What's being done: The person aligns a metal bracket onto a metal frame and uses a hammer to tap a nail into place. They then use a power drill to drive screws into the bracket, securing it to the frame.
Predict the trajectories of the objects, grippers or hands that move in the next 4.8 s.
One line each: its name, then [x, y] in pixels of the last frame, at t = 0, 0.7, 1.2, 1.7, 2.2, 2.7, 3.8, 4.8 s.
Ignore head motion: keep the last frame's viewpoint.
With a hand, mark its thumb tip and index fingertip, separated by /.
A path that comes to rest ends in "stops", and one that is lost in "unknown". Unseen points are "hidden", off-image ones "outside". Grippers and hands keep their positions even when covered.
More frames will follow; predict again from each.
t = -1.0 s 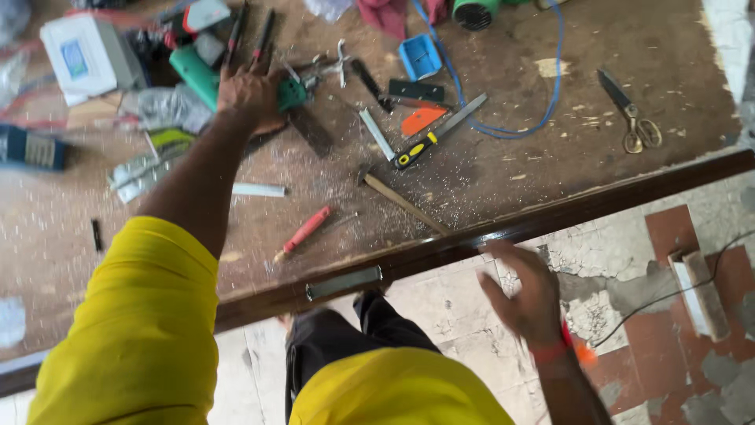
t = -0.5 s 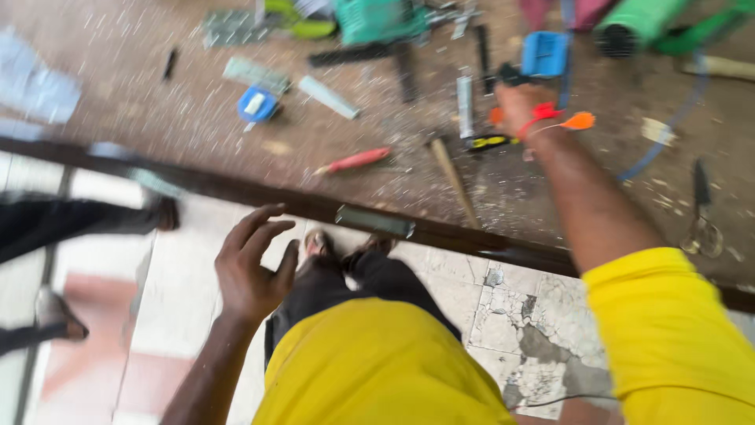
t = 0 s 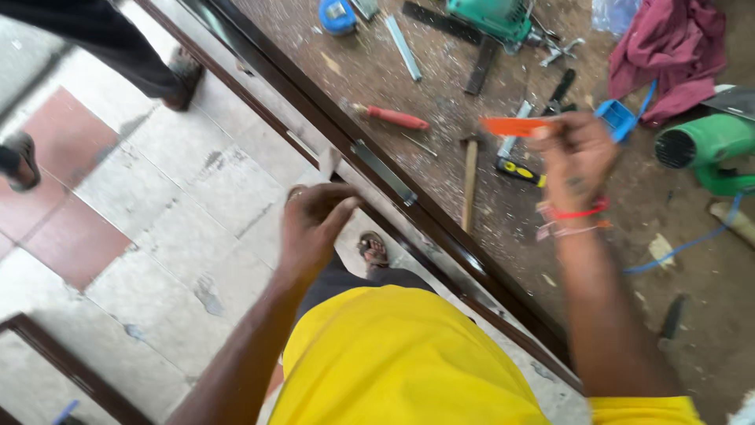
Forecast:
flat orange plate: [517, 126] [321, 206] [334, 187] [359, 178] [361, 149] [366, 134] [371, 135] [300, 234]
hammer with wooden handle: [470, 181] [471, 158] [494, 143] [503, 139] [471, 131] [448, 144] [424, 175] [470, 168]
left hand: [347, 199]/[349, 188] [332, 194]/[324, 189] [366, 187]/[343, 160] [391, 180]/[366, 159] [390, 160]/[364, 145] [393, 153]/[365, 128] [396, 154]/[369, 126] [313, 216]/[301, 203]
right hand: [534, 127]/[545, 123] [460, 193]/[483, 175] [497, 159]/[500, 132] [512, 174]/[515, 128] [521, 192]/[506, 151] [515, 197]/[494, 163] [486, 206]/[466, 186] [505, 188]/[498, 168]

